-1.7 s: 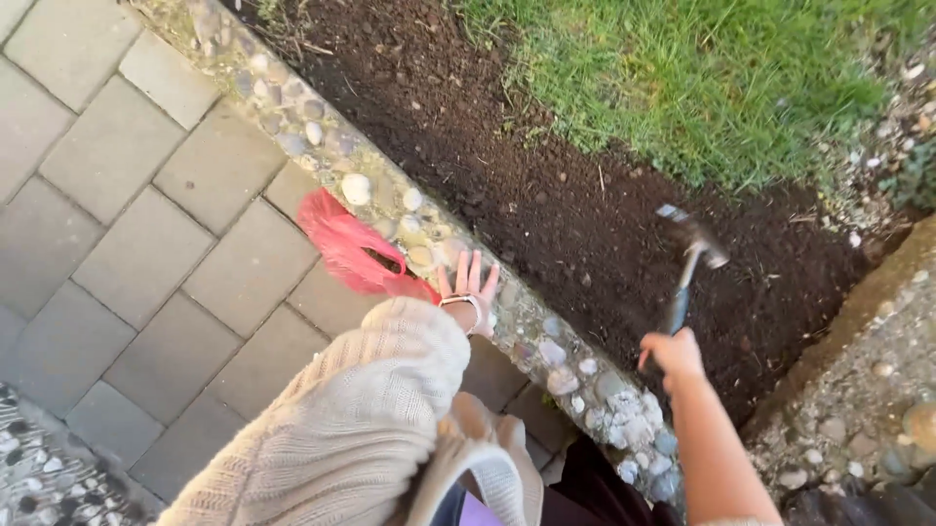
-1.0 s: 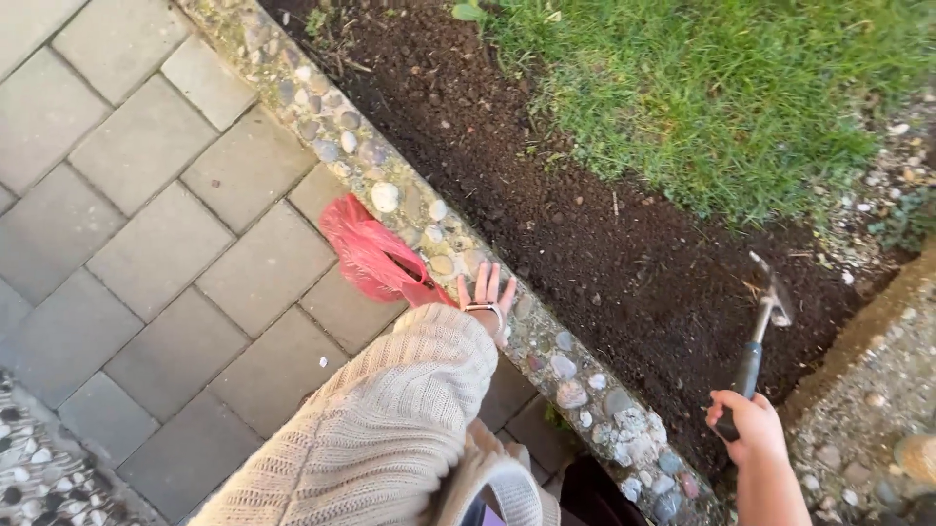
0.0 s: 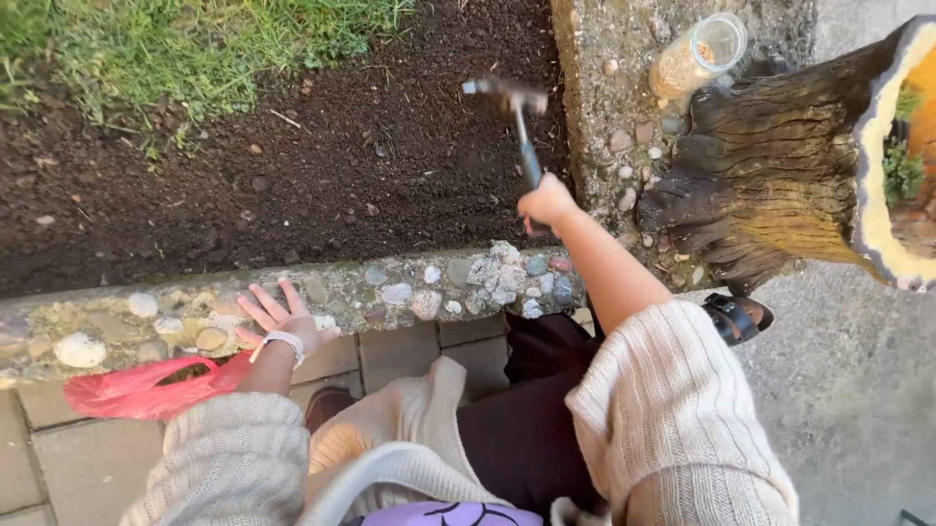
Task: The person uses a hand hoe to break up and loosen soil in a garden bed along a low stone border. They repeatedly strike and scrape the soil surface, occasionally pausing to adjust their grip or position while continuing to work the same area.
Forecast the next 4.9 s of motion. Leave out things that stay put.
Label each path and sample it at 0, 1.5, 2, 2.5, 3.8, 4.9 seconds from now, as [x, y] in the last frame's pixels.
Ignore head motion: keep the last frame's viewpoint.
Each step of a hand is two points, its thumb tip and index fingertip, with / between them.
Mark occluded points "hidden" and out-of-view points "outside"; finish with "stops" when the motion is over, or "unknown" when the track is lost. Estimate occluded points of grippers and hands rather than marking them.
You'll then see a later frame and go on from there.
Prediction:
hand hoe with blue-grey handle: [525, 142] [488, 152] [512, 40] [531, 5] [493, 182] [519, 233]
left hand: [338, 331]/[280, 284] [343, 332]/[285, 285] [344, 340]/[285, 290] [342, 342]/[283, 295] [332, 331]/[276, 286] [553, 329]/[587, 290]
right hand: [522, 211]/[530, 195] [505, 223]/[511, 208] [516, 117]/[524, 99] [532, 95]/[538, 76] [523, 244]/[526, 230] [781, 355]/[786, 321]

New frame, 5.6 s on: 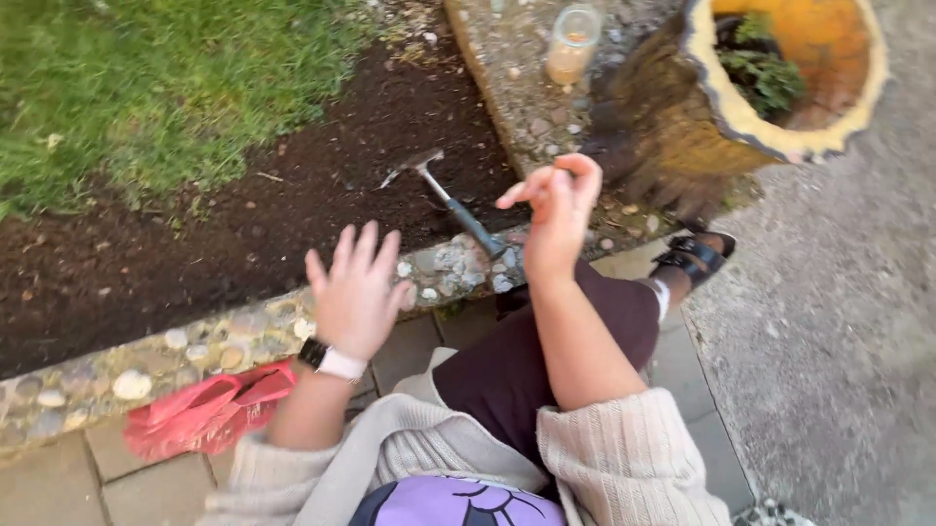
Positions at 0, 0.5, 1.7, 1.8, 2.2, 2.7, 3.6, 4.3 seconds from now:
hand hoe with blue-grey handle: [445, 197] [445, 197] [424, 183] [418, 184] [405, 250] [423, 153] [366, 195] [383, 185]
left hand: [407, 286]/[398, 235] [379, 304]/[363, 264] [455, 228]/[419, 212] [440, 236]/[420, 227] [415, 308]/[408, 300] [434, 202]/[427, 198] [385, 241]/[372, 225] [405, 228]/[387, 208]
right hand: [562, 173]/[564, 164] [550, 176]/[551, 171] [521, 117]/[509, 116] [520, 119]/[510, 119] [506, 119]/[491, 124] [515, 113]/[501, 121] [515, 118]/[509, 117] [499, 109]/[493, 110]

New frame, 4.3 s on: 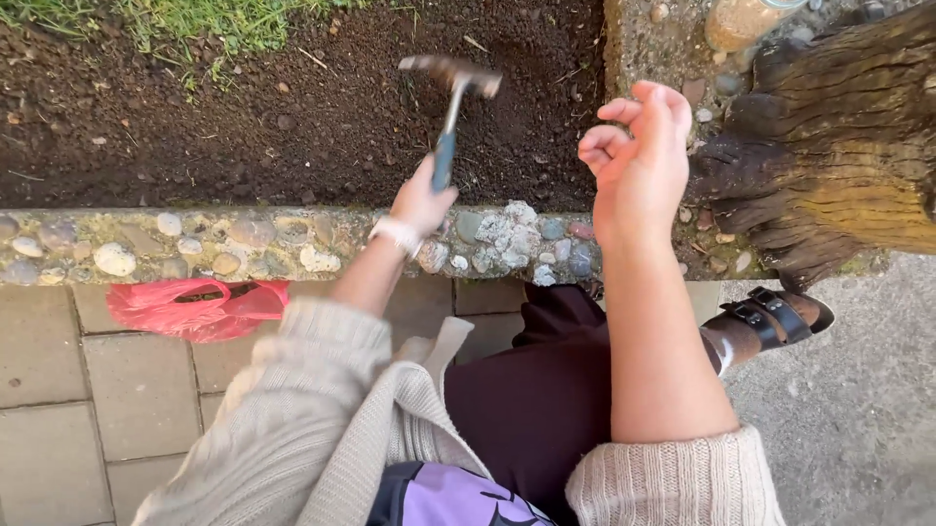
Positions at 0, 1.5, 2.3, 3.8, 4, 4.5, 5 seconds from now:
hand hoe with blue-grey handle: [449, 129] [526, 141] [469, 205] [416, 198] [423, 185] [416, 177] [397, 336]
left hand: [458, 188]/[444, 152] [507, 204]/[503, 159] [446, 252]/[450, 210] [405, 252]/[397, 210] [408, 245]/[398, 203] [393, 259]/[379, 231] [414, 395]/[423, 342]
right hand: [653, 96]/[641, 90] [739, 119]/[683, 106] [743, 129]/[688, 115] [716, 117]/[661, 113] [714, 114]/[657, 109] [742, 148]/[691, 142] outside

